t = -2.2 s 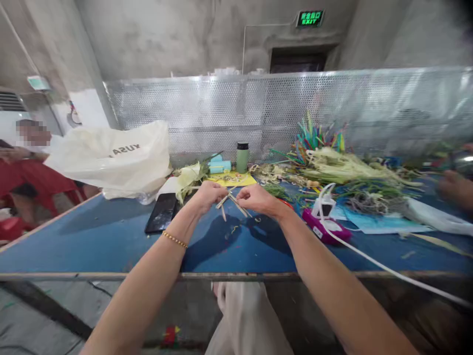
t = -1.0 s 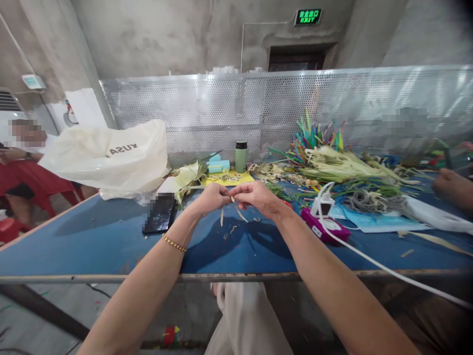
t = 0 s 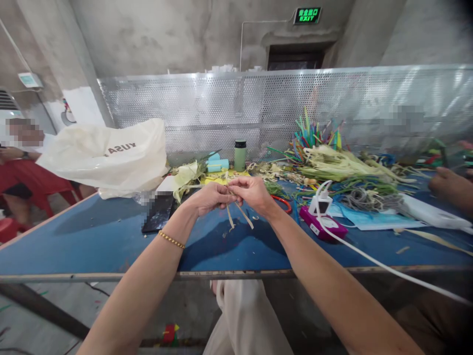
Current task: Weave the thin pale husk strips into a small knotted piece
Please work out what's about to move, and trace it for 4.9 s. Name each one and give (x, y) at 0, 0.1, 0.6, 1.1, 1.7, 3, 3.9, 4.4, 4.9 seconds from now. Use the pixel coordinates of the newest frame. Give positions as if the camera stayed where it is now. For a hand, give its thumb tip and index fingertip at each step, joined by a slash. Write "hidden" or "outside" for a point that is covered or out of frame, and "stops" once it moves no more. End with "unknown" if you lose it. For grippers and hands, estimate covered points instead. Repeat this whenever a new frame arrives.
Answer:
left hand: (239, 201)/(233, 203) (238, 201)/(235, 203) (234, 202)/(232, 203) (234, 205)/(230, 206) (232, 204)/(230, 205) (238, 206)/(229, 206) (237, 200)/(231, 201) (233, 191)/(227, 194) (234, 192)/(228, 195)
right hand: (228, 187)/(227, 187) (228, 187)/(226, 187) (228, 192)/(229, 191) (227, 191)/(230, 190) (227, 194)/(232, 196) (229, 187)/(230, 186) (233, 177)/(236, 180) (231, 187)/(234, 193) (234, 190)/(233, 193)

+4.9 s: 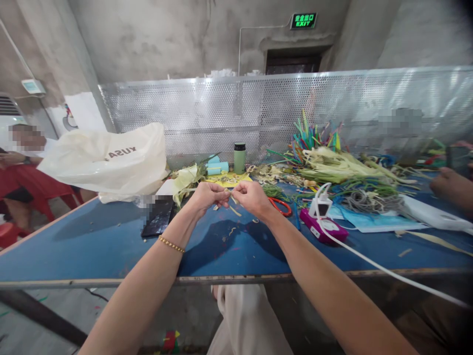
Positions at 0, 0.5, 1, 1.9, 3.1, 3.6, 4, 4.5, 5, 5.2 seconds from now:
left hand: (234, 195)/(228, 198) (234, 198)/(228, 199) (235, 198)/(228, 199) (233, 198)/(227, 200) (231, 191)/(226, 197) (235, 192)/(233, 192) (234, 190)/(231, 192) (234, 193)/(230, 196) (233, 199)/(232, 203) (237, 202)/(235, 205)
right hand: (234, 193)/(233, 196) (233, 194)/(232, 197) (232, 194)/(232, 197) (231, 196)/(231, 197) (232, 190)/(229, 188) (234, 187)/(232, 186) (235, 188)/(231, 185) (236, 190)/(231, 184) (232, 190)/(231, 192) (229, 186)/(229, 188)

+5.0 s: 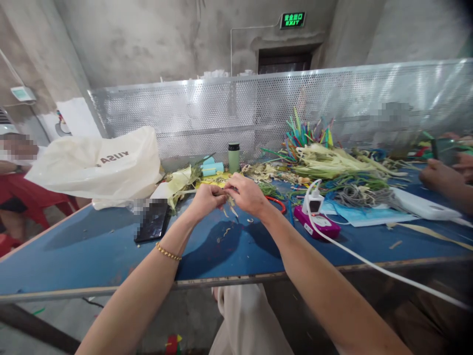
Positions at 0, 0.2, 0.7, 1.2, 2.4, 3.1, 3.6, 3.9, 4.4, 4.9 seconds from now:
knotted pale husk strips: (228, 195) (229, 197) (230, 196) (225, 187) (227, 191) (228, 189) (229, 189) (221, 185) stops
left hand: (226, 199)/(226, 204) (231, 202)/(229, 206) (234, 203)/(231, 204) (225, 188)/(224, 189) (231, 199)/(230, 201) (231, 191)/(229, 195) (231, 191)/(229, 195) (220, 181)/(218, 185) (224, 184)/(223, 184) (220, 182)/(221, 184)
right hand: (226, 190)/(225, 192) (222, 186)/(222, 189) (224, 175)/(221, 178) (225, 181)/(231, 190) (224, 188)/(227, 192) (225, 180)/(229, 187) (228, 179)/(233, 188) (228, 181)/(230, 188) (222, 189)/(225, 190) (224, 187)/(222, 185)

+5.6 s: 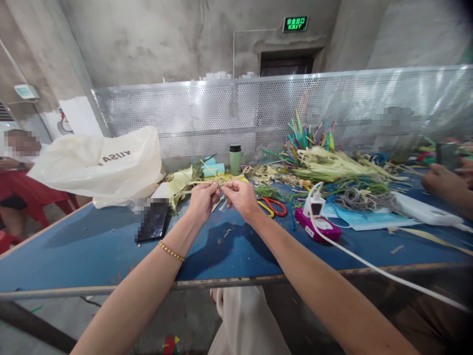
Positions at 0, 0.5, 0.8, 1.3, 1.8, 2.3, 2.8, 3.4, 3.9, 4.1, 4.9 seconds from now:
left hand: (222, 183)/(218, 191) (224, 182)/(221, 191) (225, 181)/(220, 191) (226, 181)/(220, 193) (230, 185)/(225, 193) (229, 185)/(225, 192) (226, 184)/(223, 189) (223, 183)/(218, 192) (224, 187)/(219, 193) (232, 194)/(224, 200) (235, 194)/(231, 198)
right hand: (221, 187)/(223, 191) (230, 177)/(232, 182) (231, 176)/(233, 182) (226, 179)/(231, 184) (226, 180)/(231, 185) (227, 179)/(231, 186) (222, 186)/(225, 191) (221, 191)/(224, 194) (229, 183)/(229, 189) (228, 185)/(227, 188) (229, 183)/(232, 187)

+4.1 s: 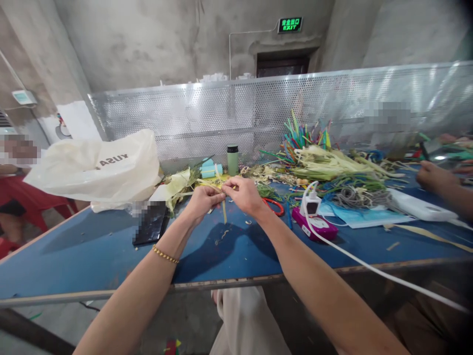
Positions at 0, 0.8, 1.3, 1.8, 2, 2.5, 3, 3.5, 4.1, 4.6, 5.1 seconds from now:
knotted pale husk strips: (222, 191) (225, 192) (220, 201) (222, 203) (222, 203) (225, 198) (223, 193) (225, 194) (221, 191) (220, 188) (219, 187)
left hand: (229, 195)/(221, 201) (232, 195)/(228, 199) (231, 205)/(227, 210) (232, 209)/(231, 206) (231, 211)/(230, 209) (229, 201)/(227, 200) (229, 193)/(226, 196) (232, 197)/(227, 199) (225, 190)/(222, 193) (222, 187)/(218, 191) (222, 185)/(217, 190)
right hand: (225, 186)/(225, 189) (226, 184)/(229, 188) (223, 193)/(222, 194) (218, 196)/(223, 200) (216, 197)/(222, 202) (228, 176)/(230, 183) (223, 185)/(227, 192) (225, 185)/(229, 192) (226, 194)/(227, 197) (222, 190)/(223, 195) (223, 189)/(223, 194)

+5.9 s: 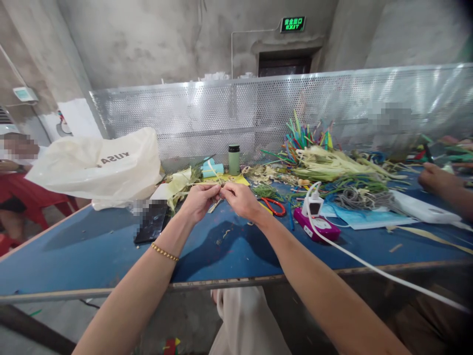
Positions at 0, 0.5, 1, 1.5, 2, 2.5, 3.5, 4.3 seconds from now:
knotted pale husk strips: (220, 187) (219, 187) (222, 187) (225, 189) (227, 193) (227, 192) (226, 192) (227, 197)
left hand: (224, 187)/(223, 191) (222, 185)/(219, 189) (225, 188)/(220, 194) (230, 194)/(228, 199) (233, 195)/(230, 198) (234, 195)/(231, 198) (233, 193)/(230, 200) (235, 200)/(230, 205)
right hand: (222, 191)/(226, 200) (221, 192)/(227, 201) (224, 183)/(229, 191) (223, 184)/(227, 191) (227, 182)/(231, 190) (228, 182)/(232, 190) (228, 182)/(233, 191) (225, 188)/(228, 192)

